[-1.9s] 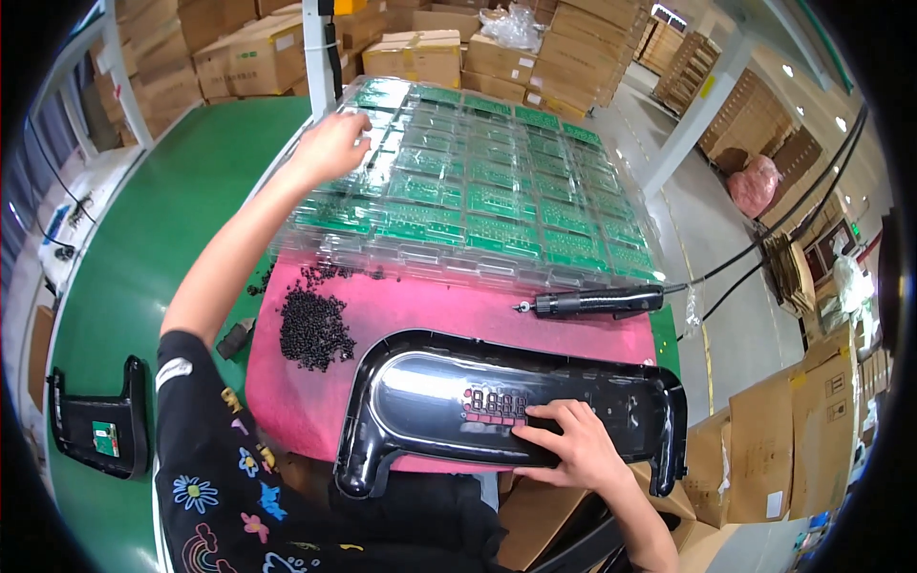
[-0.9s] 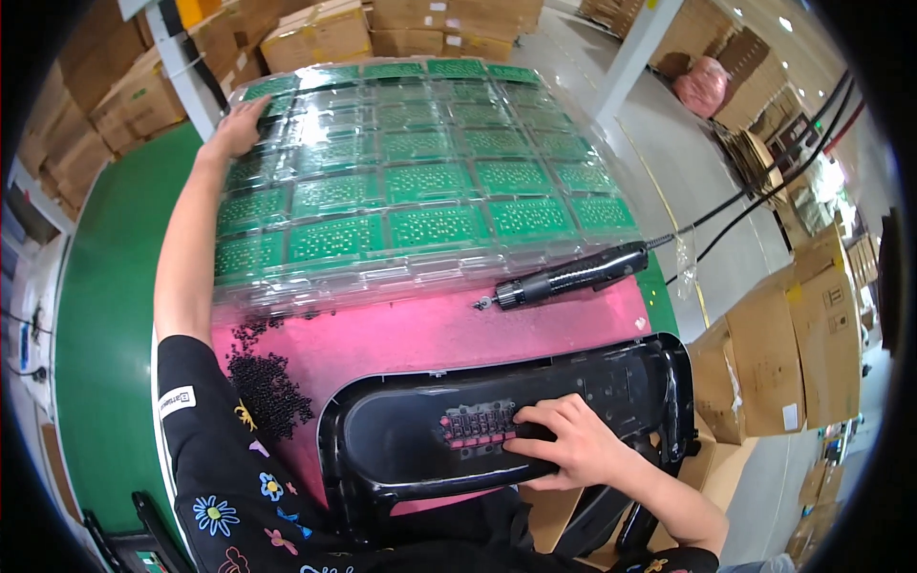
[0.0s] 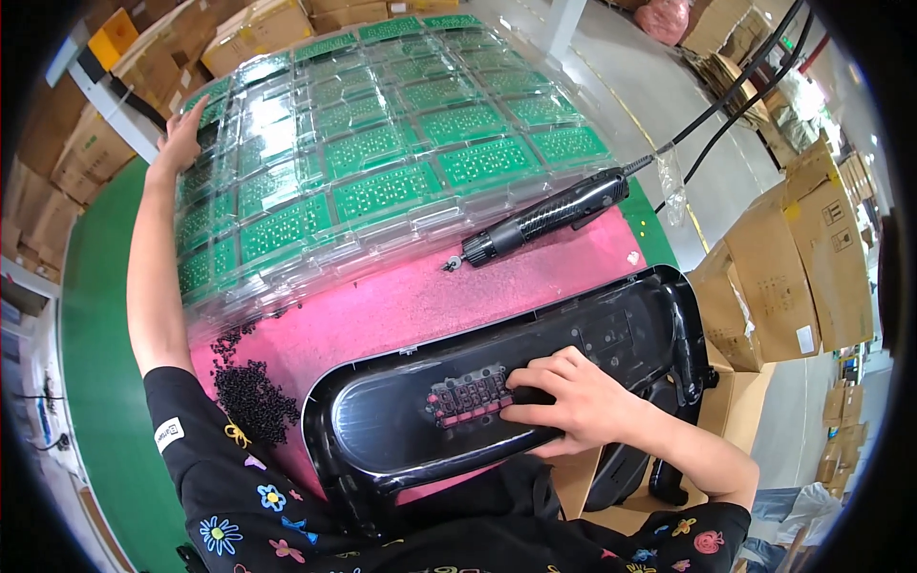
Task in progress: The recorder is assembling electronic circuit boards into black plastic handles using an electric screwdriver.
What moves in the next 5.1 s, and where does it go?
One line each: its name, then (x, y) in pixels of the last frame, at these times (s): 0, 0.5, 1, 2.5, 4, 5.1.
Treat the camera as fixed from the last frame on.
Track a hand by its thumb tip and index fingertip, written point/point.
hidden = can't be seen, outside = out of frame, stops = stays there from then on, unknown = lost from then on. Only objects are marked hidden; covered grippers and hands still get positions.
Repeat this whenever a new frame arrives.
green circuit board: (209, 95) (203, 94) (193, 49) (479, 412) (450, 397) (459, 405)
black electric screwdriver: (545, 219) (545, 219) (545, 219) (545, 219) (545, 219) (589, 260)
left hand: (184, 151)/(207, 99) (177, 139)/(195, 86) (181, 60)/(178, 29) (440, 443)/(424, 390) (422, 420)/(392, 370) (296, 297)/(286, 303)
right hand: (539, 449)/(509, 414) (535, 447)/(509, 412) (517, 449)/(498, 391) (537, 439)/(532, 365) (533, 389)/(525, 312) (593, 265)/(588, 198)

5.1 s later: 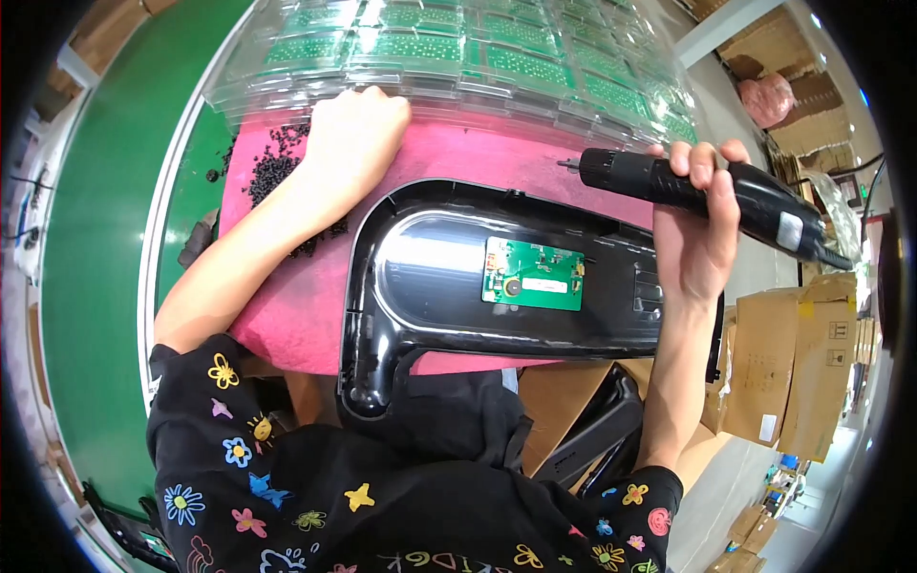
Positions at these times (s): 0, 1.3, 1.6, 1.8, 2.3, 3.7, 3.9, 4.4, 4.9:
black electric screwdriver: (702, 191) hidden (652, 91) (642, 126) (663, 192) (705, 262) (702, 257) (690, 277) (664, 304)
left hand: (392, 121)/(377, 123) (502, 184)/(503, 182) (462, 194)/(463, 190) (447, 174)/(444, 173) (459, 221)/(439, 216) (486, 288)/(504, 271) (479, 284)/(503, 268) (486, 281)/(499, 265) (502, 293)/(499, 270)

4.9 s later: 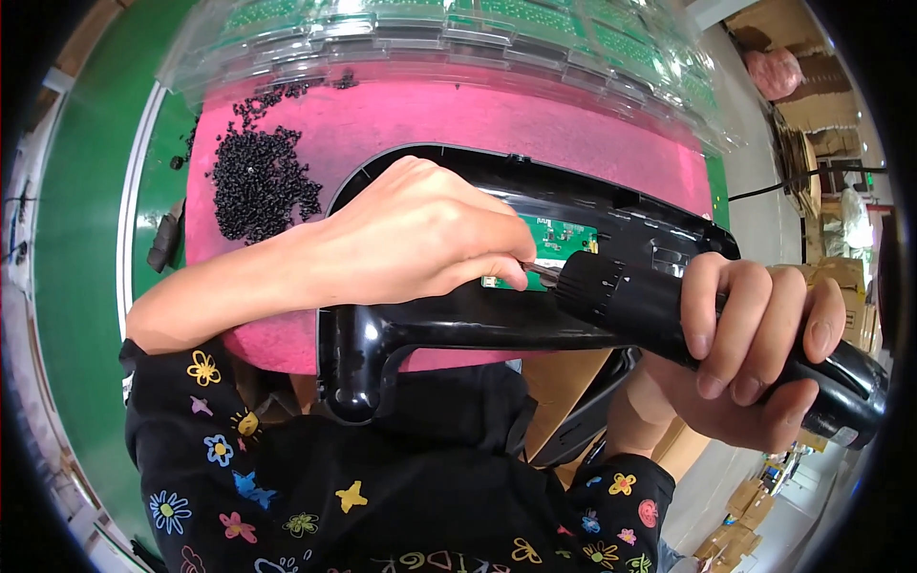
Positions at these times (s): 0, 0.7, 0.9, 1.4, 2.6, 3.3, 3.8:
black electric screwdriver: (716, 332) (690, 264) (685, 249) (683, 246) (705, 315) (649, 313) (717, 348)
left hand: (509, 284)/(506, 256) (498, 221)/(485, 206) (496, 206)/(482, 193) (490, 208)/(479, 198) (505, 255)/(507, 236) (510, 236)/(497, 213) (511, 270)/(512, 245)
right hand: (803, 408)/(822, 341) (741, 275)/(749, 198) (713, 237)/(717, 170) (707, 228)/(712, 164) (774, 374)/(793, 278) (567, 341)/(618, 265) (791, 422)/(822, 334)

